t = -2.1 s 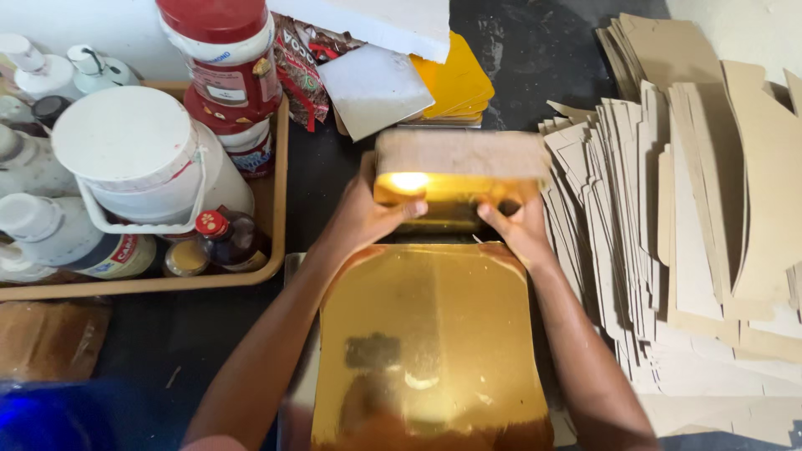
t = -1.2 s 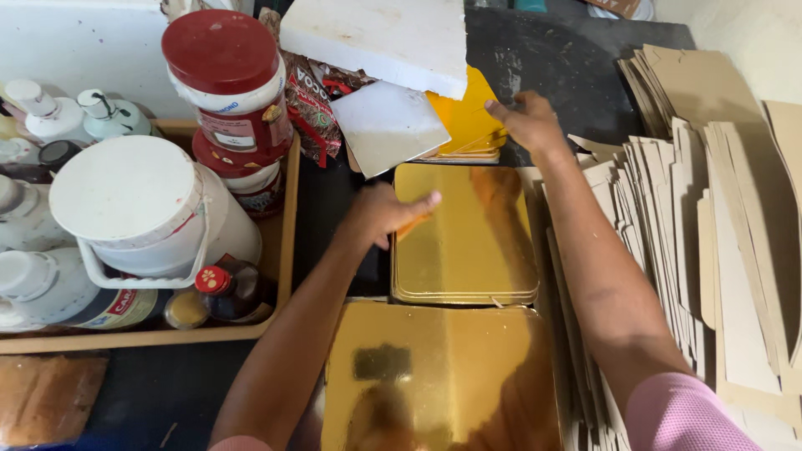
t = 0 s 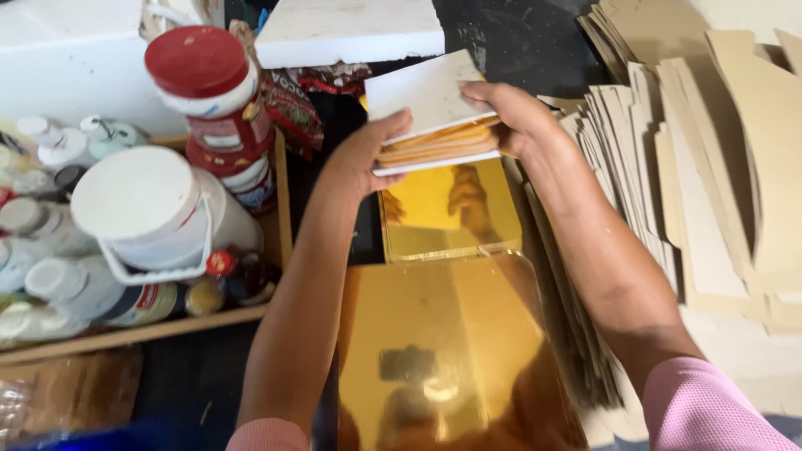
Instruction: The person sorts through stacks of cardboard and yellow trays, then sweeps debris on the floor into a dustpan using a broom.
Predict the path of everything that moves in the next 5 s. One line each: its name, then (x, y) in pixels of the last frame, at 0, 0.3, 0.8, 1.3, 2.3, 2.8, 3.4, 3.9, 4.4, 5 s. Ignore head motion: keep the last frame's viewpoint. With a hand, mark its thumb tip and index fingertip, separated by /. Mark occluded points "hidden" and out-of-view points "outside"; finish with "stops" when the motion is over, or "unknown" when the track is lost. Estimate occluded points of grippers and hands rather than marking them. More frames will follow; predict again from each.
stack of small yellow and silver boards: (430, 113) (453, 207) (440, 230) stops
white foam slab: (351, 28) (351, 28) (351, 28) (348, 18) (585, 207) outside hidden hidden outside outside
left hand: (411, 111)/(416, 133) (423, 214)/(368, 198) (429, 284)/(363, 245) (421, 273)/(367, 242) (372, 339)/(327, 266) outside unknown
right hand: (467, 84)/(459, 94) (489, 187)/(529, 176) (414, 152)/(442, 105) (369, 107)/(349, 55) (702, 439)/(733, 340) (573, 409)/(544, 384) outside outside outside outside

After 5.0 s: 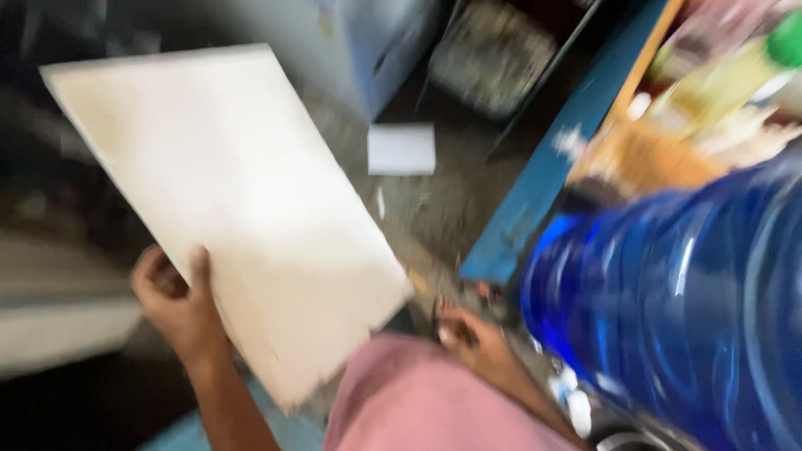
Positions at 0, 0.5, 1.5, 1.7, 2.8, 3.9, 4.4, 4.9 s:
white foam slab: (238, 213) (416, 72) (492, 91) stops
left hand: (205, 253)/(166, 252) (383, 45)/(362, 48) (457, 275)/(454, 284) (469, 291)/(468, 297) outside/(749, 450) (786, 405)/(770, 400) (748, 396)/(731, 395) (739, 430)/(718, 404)
right hand: (442, 337)/(438, 317) (406, 283)/(426, 265) (434, 382)/(465, 370) (473, 435)/(499, 414) outside outside outside (679, 381)/(661, 341)

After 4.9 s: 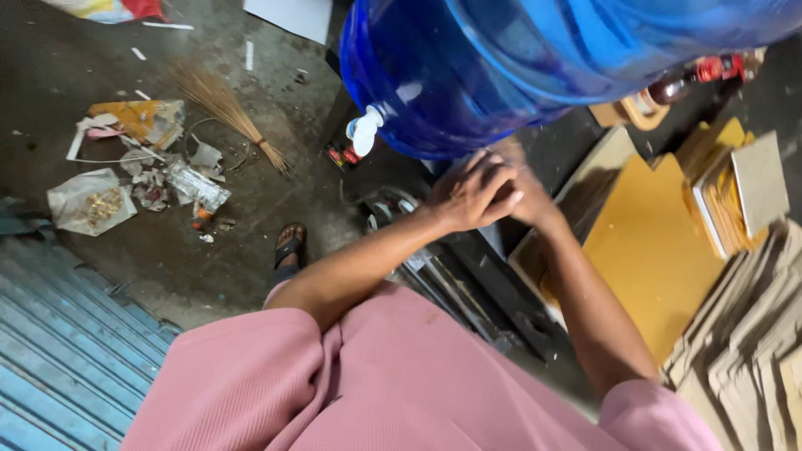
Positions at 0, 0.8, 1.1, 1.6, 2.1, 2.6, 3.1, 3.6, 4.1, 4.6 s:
stack of large gold boards: (645, 251) (647, 272) (624, 268) (636, 257) (635, 233) (635, 233) (635, 233) hidden hidden hidden
left hand: (515, 193)/(506, 171) (610, 279)/(604, 230) (639, 253)/(638, 198) (569, 248)/(564, 218) (409, 277)/(390, 251) (284, 250)/(262, 211) (94, 190)/(61, 160) outside outside outside
right hand: (482, 181)/(478, 145) (690, 297)/(701, 279) (625, 352)/(672, 343) (629, 330)/(670, 337) (649, 308)/(699, 303) (400, 263)/(419, 232) (218, 97)/(216, 49) outside outside outside

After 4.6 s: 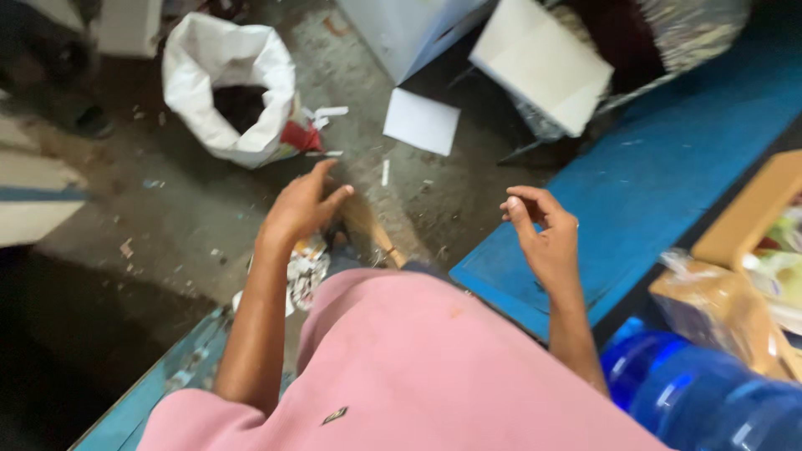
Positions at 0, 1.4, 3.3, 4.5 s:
white foam slab: (541, 65) (559, 55) hidden hidden
left hand: (350, 192)/(332, 160) (450, 76)/(428, 62) (386, 62)/(352, 54) (354, 211)/(332, 225)
right hand: (509, 204)/(508, 193) (530, 39)/(507, 50) outside (389, 69)/(373, 61)

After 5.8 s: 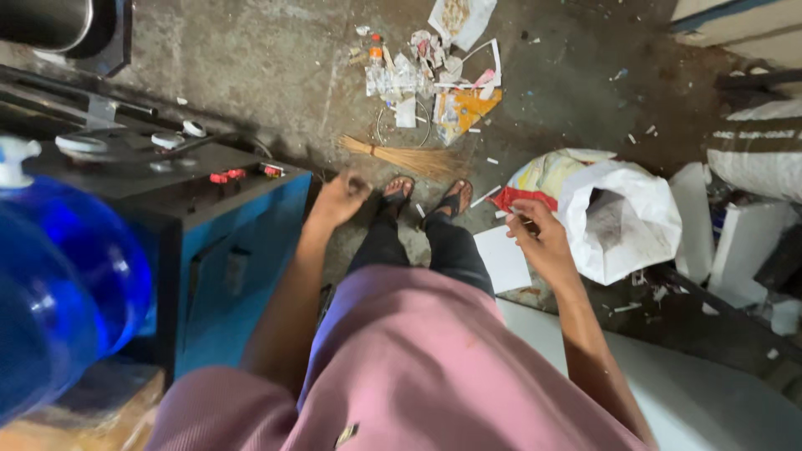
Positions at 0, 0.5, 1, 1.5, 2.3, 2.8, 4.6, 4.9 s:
stick hand broom: (403, 158) (403, 158) (403, 158) (403, 158) (403, 158) (403, 158) (403, 158) (428, 160)
orange wrapper and crushed plastic bottle litter: (432, 95) (432, 95) (432, 95) (432, 95) (429, 72) (449, 105) hidden hidden
left hand: (368, 188)/(355, 174) (393, 203)/(381, 191) (362, 252)/(359, 250) (378, 170)/(370, 165) (416, 60)/(406, 52) (439, 87)/(446, 98) (336, 128)/(319, 118) (364, 154)/(361, 135)
right hand: (508, 219)/(512, 205) (527, 190)/(526, 183) (459, 253)/(460, 254) (458, 176)/(460, 175) (422, 81)/(444, 75) (442, 109)/(455, 101) (493, 143)/(504, 136) (471, 138)/(478, 132)

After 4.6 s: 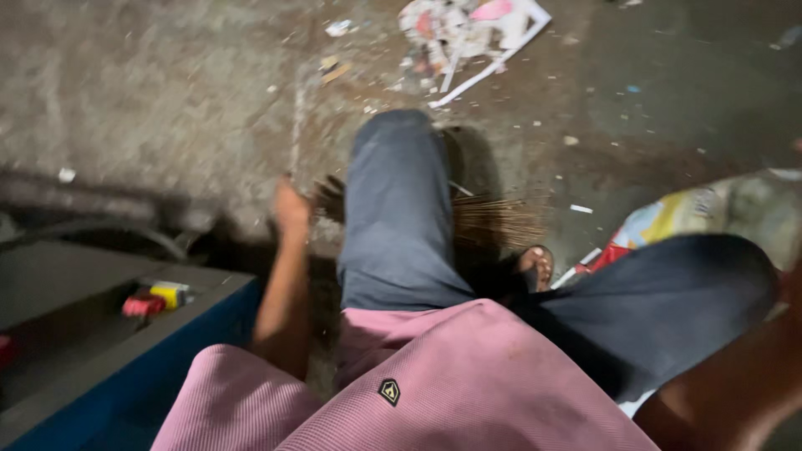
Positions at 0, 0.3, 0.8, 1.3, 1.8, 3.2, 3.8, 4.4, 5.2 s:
stick hand broom: (482, 219) (468, 217) (471, 192) (215, 81) (303, 71) outside outside outside outside
left hand: (316, 185)/(286, 172) (369, 223)/(361, 192) (359, 223)/(350, 201) (283, 160)/(253, 160) (349, 157)/(318, 144) outside (499, 99)/(474, 64) (525, 114)/(500, 109) (504, 119)/(467, 65)
right hand: (767, 174)/(788, 147) (661, 166)/(669, 150) (632, 203)/(635, 193) (633, 212)/(636, 202) (560, 202)/(567, 189) (568, 152)/(539, 134) (540, 162)/(481, 148) (602, 149)/(565, 144) (747, 11)/(780, 14)

